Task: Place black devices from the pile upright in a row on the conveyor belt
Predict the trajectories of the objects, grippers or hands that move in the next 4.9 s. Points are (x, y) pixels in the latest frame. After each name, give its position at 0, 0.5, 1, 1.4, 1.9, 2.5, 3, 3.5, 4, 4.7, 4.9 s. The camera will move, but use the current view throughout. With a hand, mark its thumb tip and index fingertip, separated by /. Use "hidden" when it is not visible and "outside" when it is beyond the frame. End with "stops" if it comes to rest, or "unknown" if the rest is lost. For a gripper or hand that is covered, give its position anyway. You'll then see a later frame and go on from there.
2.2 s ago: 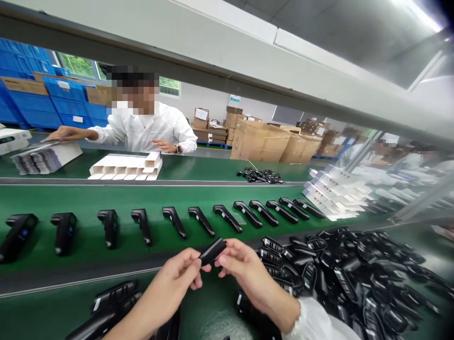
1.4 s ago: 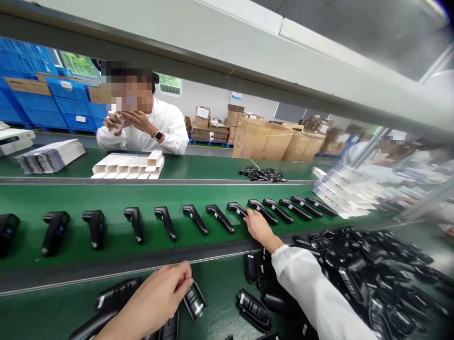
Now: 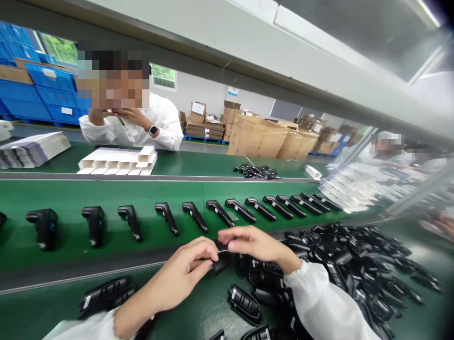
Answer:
black plastic cover: (223, 260) (236, 217) hidden hidden hidden hidden hidden hidden hidden hidden hidden
black plastic cover: (242, 264) (233, 248) (224, 232) (232, 217) hidden hidden hidden hidden hidden hidden hidden
black plastic cover: (245, 304) (245, 304) (245, 304) (253, 312) (217, 253) (230, 217) hidden hidden hidden hidden hidden
black plastic cover: hidden hidden hidden hidden (230, 280) (232, 283) (209, 253) (227, 219) hidden hidden hidden
black plastic cover: hidden hidden hidden hidden hidden hidden hidden (148, 335) (192, 268) (225, 218) hidden
black plastic cover: (105, 293) (105, 293) (105, 293) (105, 293) (105, 293) (105, 293) (105, 293) (105, 293) (105, 293) (113, 290) (128, 270)
left hand: (211, 260)/(215, 265) (252, 276)/(248, 266) (227, 237)/(222, 240) (241, 311)/(244, 306) (210, 254)/(221, 249) (222, 281)/(226, 285) (211, 259)/(208, 265) (135, 336)/(146, 313) (170, 313)/(174, 322) (102, 302)/(116, 285) (125, 278)/(134, 263)
right hand: (229, 241)/(220, 230) (239, 222)/(234, 211) (230, 230)/(227, 225) (235, 222)/(231, 214) (230, 224)/(225, 219) (232, 221)/(230, 212) (218, 247)/(211, 236) (230, 222)/(226, 214) (215, 244)/(210, 234) (228, 221)/(222, 215) (230, 217)/(227, 210)

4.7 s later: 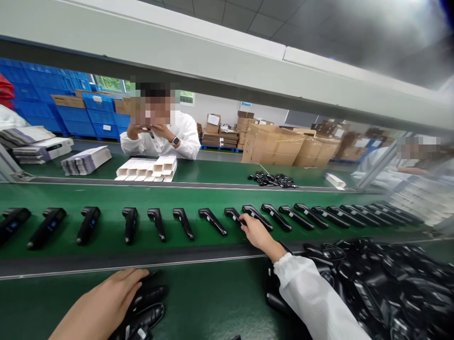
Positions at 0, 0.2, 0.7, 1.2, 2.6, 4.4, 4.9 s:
black plastic cover: (145, 278) (159, 261) (210, 260) (240, 224) hidden hidden hidden
black plastic cover: hidden hidden hidden hidden (139, 306) (215, 261) (243, 234)
left hand: (138, 286)/(147, 274) (156, 267)/(162, 255) (187, 272)/(185, 267) (149, 284)/(152, 290) (126, 309)/(143, 300) (210, 252)/(212, 258) (213, 284)/(213, 259)
right hand: (244, 226)/(238, 220) (246, 222)/(243, 215) (214, 264)/(209, 262) (246, 229)/(244, 218) (248, 235)/(243, 223) (262, 225)/(259, 222) (244, 229)/(239, 227)

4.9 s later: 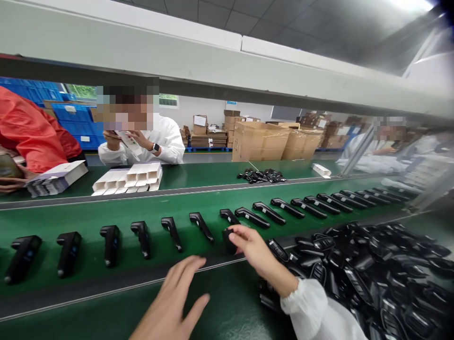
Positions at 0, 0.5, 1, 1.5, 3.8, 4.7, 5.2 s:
black plastic cover: (230, 240) (242, 218) hidden hidden hidden hidden hidden
black plastic cover: hidden (173, 297) (211, 268) (233, 221) hidden hidden hidden
black plastic cover: hidden hidden hidden hidden (198, 273) (257, 219) hidden
black plastic cover: hidden hidden hidden hidden (253, 256) (252, 251) (269, 222)
left hand: (198, 301)/(199, 272) (170, 294)/(173, 290) (218, 294)/(219, 292) (206, 294)/(211, 298) (197, 287)/(193, 287) (245, 257)/(250, 258) (276, 253)/(276, 247)
right hand: (231, 235)/(227, 233) (243, 222)/(243, 215) (212, 263)/(208, 251) (234, 226)/(236, 220) (252, 219)/(259, 217) (259, 220)/(257, 218) (266, 218)/(267, 213)

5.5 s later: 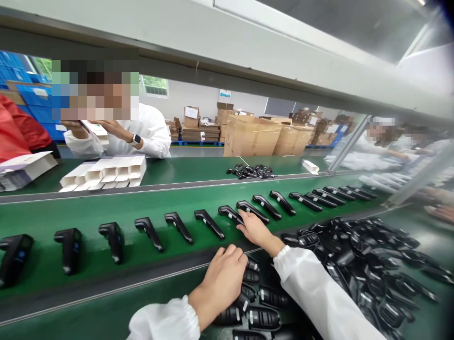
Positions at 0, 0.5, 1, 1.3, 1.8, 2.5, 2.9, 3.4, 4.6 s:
black plastic cover: (250, 264) (229, 244) (236, 222) (251, 223) (271, 228) (267, 216) hidden hidden hidden
black plastic cover: hidden (246, 266) (240, 263) (214, 263) (223, 255) (230, 252) (242, 239) (262, 215) hidden
black plastic cover: hidden (236, 294) (236, 294) (236, 294) (236, 294) (236, 294) (236, 294) (238, 292) (254, 206)
black plastic cover: hidden (226, 319) (226, 319) (226, 319) (226, 319) (226, 319) (226, 319) (226, 319) (245, 265)
left hand: (243, 266)/(245, 272) (233, 248)/(233, 249) (231, 271)/(234, 273) (215, 267)/(215, 270) (223, 260)/(216, 268) (229, 258)/(225, 255) (246, 246)/(235, 246) (235, 299)/(242, 283) (246, 268)/(249, 271)
right hand: (239, 226)/(235, 215) (234, 244)/(227, 231) (241, 228)/(234, 214) (253, 229)/(246, 218) (273, 234)/(267, 230) (269, 219)/(267, 214) (264, 212)/(271, 208) (265, 219)/(260, 211) (257, 210)/(259, 203)

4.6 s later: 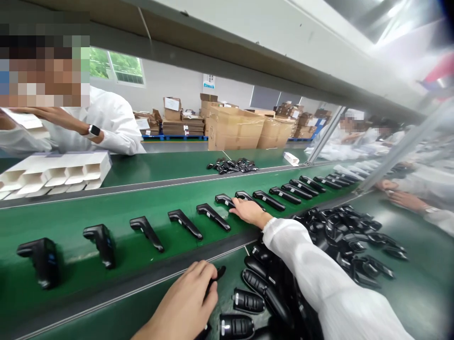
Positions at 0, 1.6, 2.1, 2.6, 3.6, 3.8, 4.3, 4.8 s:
black plastic cover: hidden (203, 274) (237, 219) (239, 208) hidden hidden hidden hidden
black plastic cover: hidden hidden hidden (213, 282) (275, 232) (255, 212) (248, 206) hidden
black plastic cover: hidden hidden hidden hidden (250, 245) (233, 240) (237, 237) (242, 218)
left hand: (213, 284)/(219, 284) (196, 279)/(202, 275) (228, 269)/(222, 251) (209, 290)/(212, 277) (241, 246)/(253, 242) (232, 239)/(236, 236) (241, 240)/(236, 231) (246, 220)/(247, 227)
right hand: (234, 210)/(236, 202) (245, 210)/(243, 198) (237, 225)/(233, 219) (241, 211)/(239, 204) (277, 234)/(267, 233) (261, 212)/(259, 212) (250, 211)/(250, 199) (253, 199)/(252, 192)

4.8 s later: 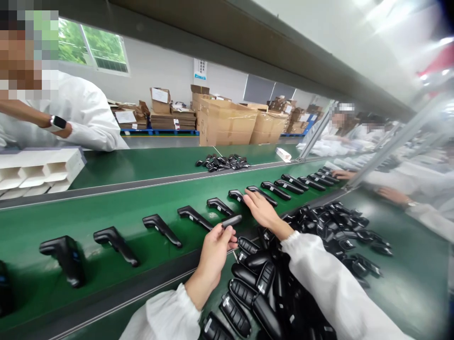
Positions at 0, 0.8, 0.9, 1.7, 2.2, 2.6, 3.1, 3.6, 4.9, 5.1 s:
black plastic cover: (230, 223) (238, 202) (239, 202) hidden hidden hidden hidden hidden hidden hidden
black plastic cover: hidden hidden (245, 252) (245, 226) (250, 207) hidden hidden hidden hidden hidden
black plastic cover: hidden hidden hidden hidden hidden (237, 227) (244, 209) hidden hidden hidden
left hand: (234, 225)/(236, 232) (240, 254)/(243, 258) (235, 248)/(237, 252) (244, 233)/(245, 238) (239, 245)/(241, 251) (239, 225)/(237, 230) (244, 266)/(248, 263) (241, 261)/(247, 252) (235, 234)/(234, 237) (237, 227)/(236, 231)
right hand: (243, 199)/(243, 192) (238, 207)/(236, 195) (243, 203)/(240, 193) (248, 231)/(243, 222) (252, 212)/(247, 200) (243, 205)/(243, 197) (247, 210)/(241, 202) (265, 217)/(267, 215) (250, 203)/(248, 194) (244, 217)/(239, 206)

